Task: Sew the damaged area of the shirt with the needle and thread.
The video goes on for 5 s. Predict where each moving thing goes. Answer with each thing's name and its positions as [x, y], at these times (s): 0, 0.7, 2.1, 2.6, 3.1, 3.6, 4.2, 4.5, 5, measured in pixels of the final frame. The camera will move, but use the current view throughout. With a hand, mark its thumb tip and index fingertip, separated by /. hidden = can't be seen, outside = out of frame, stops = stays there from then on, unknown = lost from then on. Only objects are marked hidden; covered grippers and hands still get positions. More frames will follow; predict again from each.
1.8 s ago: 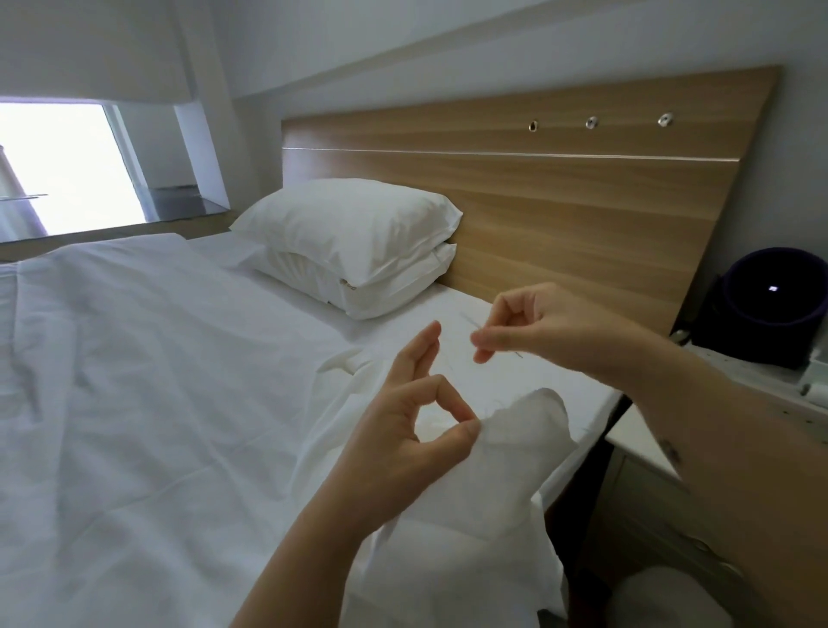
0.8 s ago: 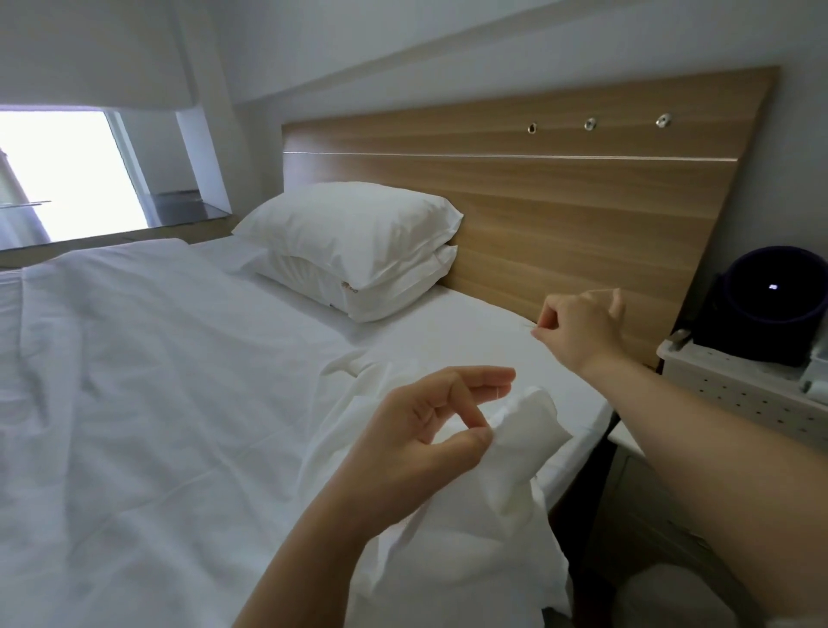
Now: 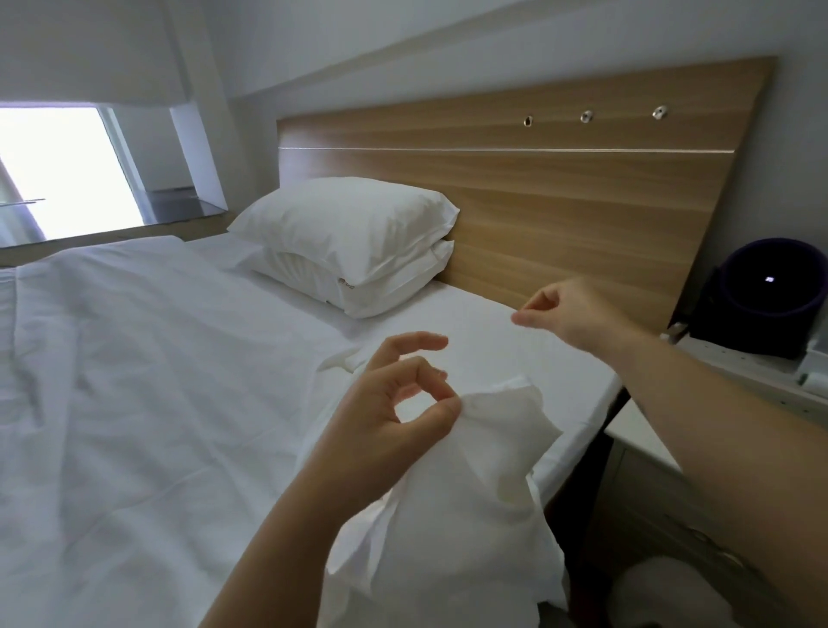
white shirt: [446, 499] [446, 510] [458, 533] [458, 532] [455, 533] [456, 532] [457, 531] [459, 527] [456, 517]
sewing needle with white thread: [515, 311] [476, 389] [491, 398] [496, 413] [490, 418] [488, 424] [479, 434] [478, 426] [465, 419]
left hand: [468, 405]/[466, 410] [459, 396]/[463, 416] [490, 427]/[496, 443] [486, 429]/[493, 443] [486, 429]/[497, 437] [487, 432]/[499, 442] [488, 422]/[491, 436] [481, 419]/[493, 432] [473, 398]/[483, 413]
right hand: [506, 314]/[518, 318] [477, 404]/[483, 406] [491, 400]/[485, 400] [504, 405]/[489, 415] [498, 410]/[486, 420] [485, 420]/[470, 412] [478, 414]/[464, 417] [477, 407]/[473, 413] [458, 413]/[459, 411]

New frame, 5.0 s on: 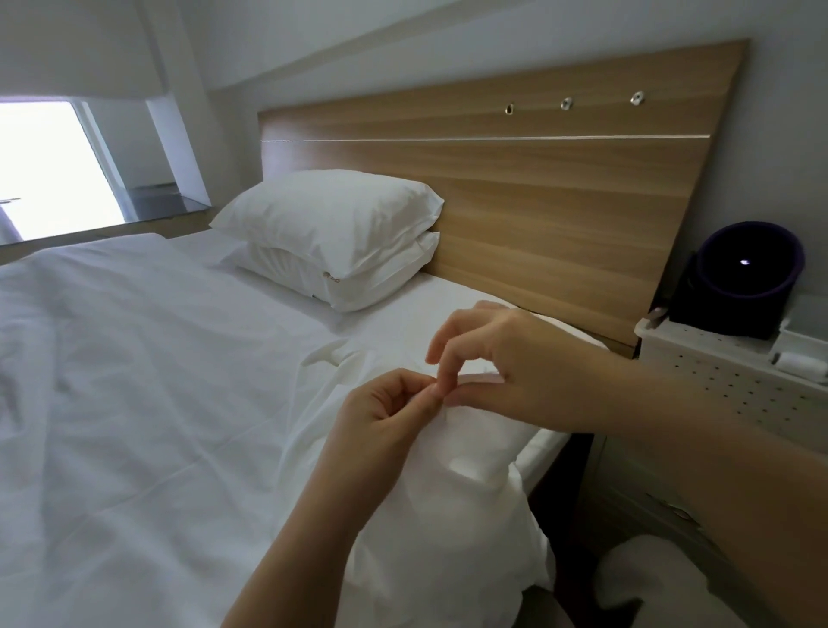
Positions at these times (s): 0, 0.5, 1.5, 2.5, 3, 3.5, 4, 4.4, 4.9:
white shirt: [433, 499] [441, 484] [446, 480] [441, 485] [442, 484] [437, 486] [432, 488] stops
sewing needle with white thread: [442, 403] [437, 383] hidden [473, 296] [519, 285] [536, 317] [530, 303] [514, 324] [482, 365]
left hand: [449, 381]/[460, 396] [445, 377]/[461, 388] [475, 407]/[469, 416] [463, 400]/[458, 403] [465, 410]/[465, 421] [452, 385]/[449, 395] [443, 381]/[442, 389] [432, 386]/[427, 395] [436, 377]/[432, 392]
right hand: [436, 397]/[437, 395] [434, 375]/[436, 378] [466, 240]/[474, 251] [452, 298]/[466, 291] [530, 271]/[528, 279] [557, 312]/[551, 322] [534, 294]/[542, 298] [456, 388]/[468, 377] [472, 387]/[489, 381]

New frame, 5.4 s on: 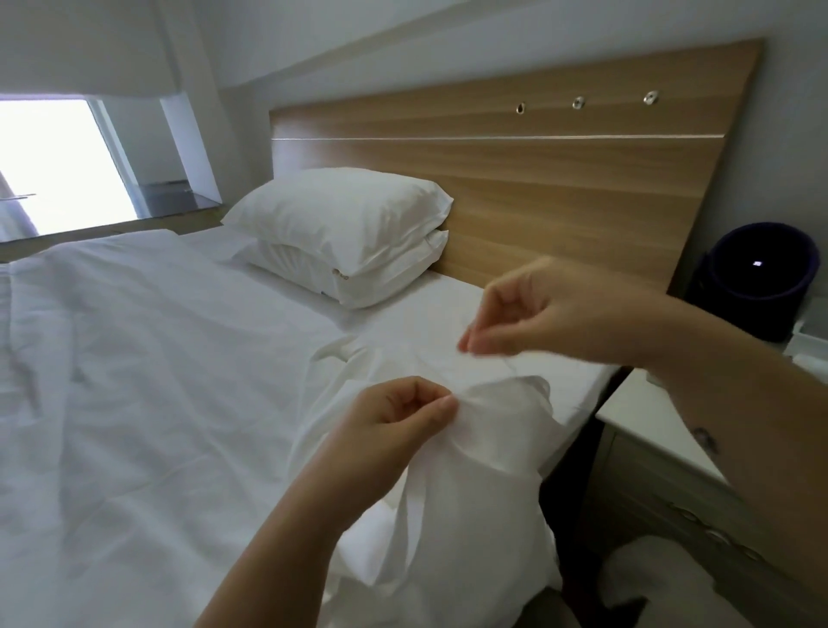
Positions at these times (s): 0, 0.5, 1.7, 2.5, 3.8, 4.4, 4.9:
white shirt: [442, 499] [443, 481] [410, 387] [402, 506] [432, 490] [441, 491] [447, 480]
sewing needle with white thread: [481, 347] [470, 312] [463, 216] [476, 345] [483, 352] [507, 339] [505, 277]
left hand: [456, 401]/[465, 418] [439, 369]/[439, 363] [301, 151]/[318, 174] [327, 398]/[326, 411] [457, 371]/[458, 367] [462, 378]/[470, 398] [461, 400]/[451, 418]
right hand: [462, 354]/[471, 352] [462, 329]/[477, 322] [459, 229]/[478, 229] [461, 346]/[474, 347] [466, 362]/[481, 357] [487, 328]/[493, 334] [492, 260]/[492, 286]

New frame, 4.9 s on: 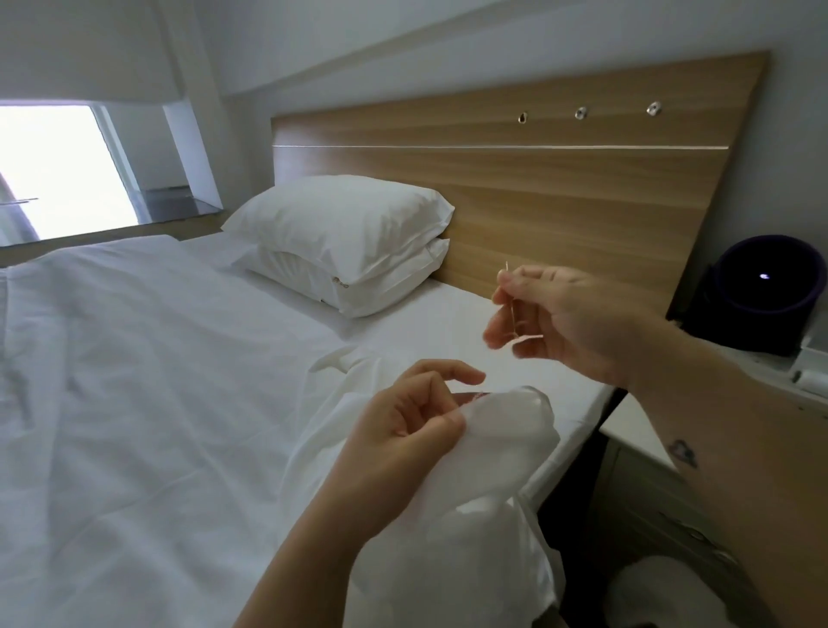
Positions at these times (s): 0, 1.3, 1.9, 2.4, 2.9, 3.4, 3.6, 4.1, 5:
white shirt: [450, 508] [436, 503] [431, 514] [432, 511] [427, 520] [426, 520] [426, 518] [430, 516] [432, 513]
sewing needle with white thread: [510, 291] [505, 348] [478, 364] [493, 322] [460, 405] [457, 407] [456, 404] [445, 393] [432, 375]
left hand: [465, 422]/[454, 441] [447, 405]/[444, 423] [447, 391]/[456, 414] [439, 392]/[452, 405] [439, 397]/[449, 409] [439, 396]/[448, 409] [441, 395]/[447, 407] [432, 388]/[443, 395] [431, 382]/[443, 382]
right hand: [496, 274]/[497, 301] [487, 374]/[494, 358] [464, 391]/[477, 387] [483, 323]/[480, 322] [446, 414]/[456, 385] [446, 418]/[455, 390] [446, 414]/[454, 385] [433, 403]/[442, 384] [417, 363]/[423, 381]

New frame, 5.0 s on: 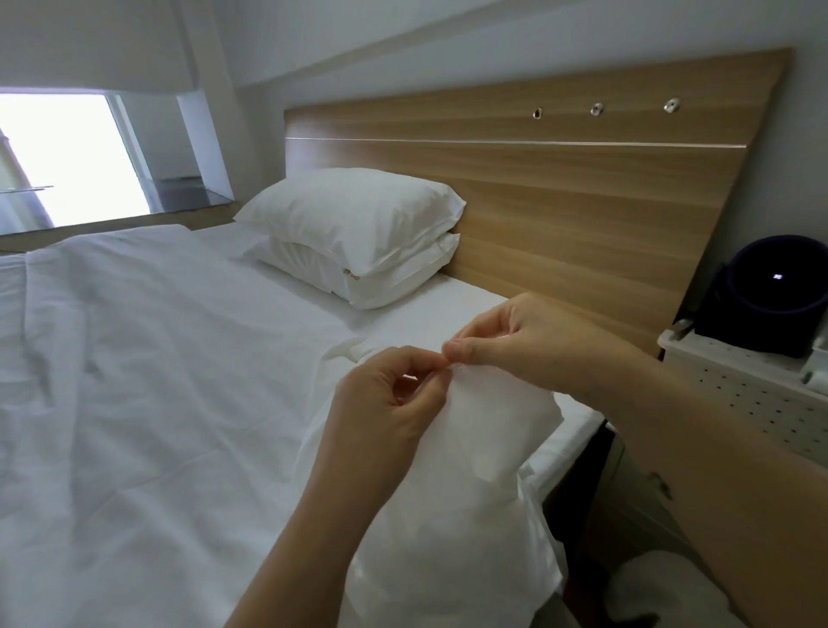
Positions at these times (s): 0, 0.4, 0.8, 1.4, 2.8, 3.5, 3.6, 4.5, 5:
white shirt: [446, 492] [447, 488] [446, 490] [448, 493] [462, 492] [469, 489] [466, 492] [442, 486] [447, 493]
sewing needle with white thread: [448, 361] [458, 365] [454, 367] [458, 377] [499, 291] [504, 285] [517, 288] [510, 280] [480, 348]
left hand: [447, 368]/[459, 367] [453, 375]/[459, 376] [449, 375]/[450, 374] [459, 381]/[455, 379] [503, 420]/[493, 412] [508, 426]/[503, 428] [507, 431]/[505, 431] [453, 394]/[439, 395] [459, 373]/[454, 380]
right hand: [434, 349]/[439, 367] [448, 339]/[465, 380] [466, 359]/[447, 369] [440, 356]/[442, 367] [486, 288]/[488, 292] [502, 286]/[509, 285] [518, 284]/[521, 286] [503, 279]/[510, 280] [479, 364]/[495, 361]

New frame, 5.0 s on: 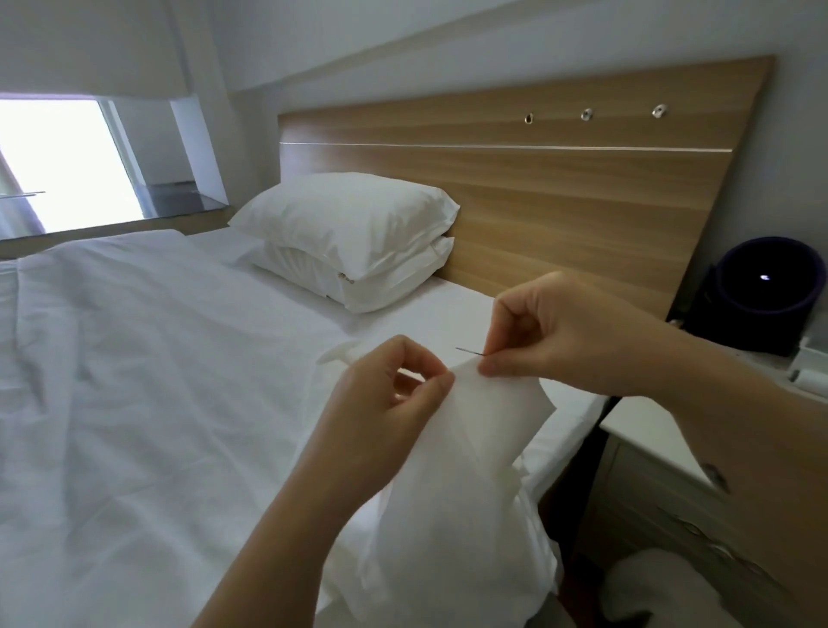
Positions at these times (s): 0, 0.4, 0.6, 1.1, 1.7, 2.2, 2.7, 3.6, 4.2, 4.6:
white shirt: [442, 495] [445, 492] [447, 463] [449, 533] [466, 538] [487, 531] [465, 540] [476, 543] [474, 539] [482, 535]
sewing needle with white thread: [474, 352] [500, 338] [499, 294] [539, 425] [551, 407] [549, 400] [576, 373] [533, 440] [532, 434] [529, 433]
left hand: [453, 376]/[448, 384] [470, 390]/[449, 418] [420, 274]/[435, 281] [484, 452]/[483, 440] [527, 444]/[515, 410] [503, 415]/[508, 412] [516, 458]/[517, 451] [509, 456]/[511, 456] [507, 449]/[506, 440] [520, 440]/[526, 442]
right hand: [473, 367]/[488, 364] [498, 354]/[513, 349] [490, 309]/[509, 305] [531, 435]/[544, 434] [544, 417]/[559, 413] [548, 412]/[561, 406] [586, 400]/[567, 384] [529, 415]/[515, 427] [528, 405]/[519, 420] [524, 406]/[517, 422]

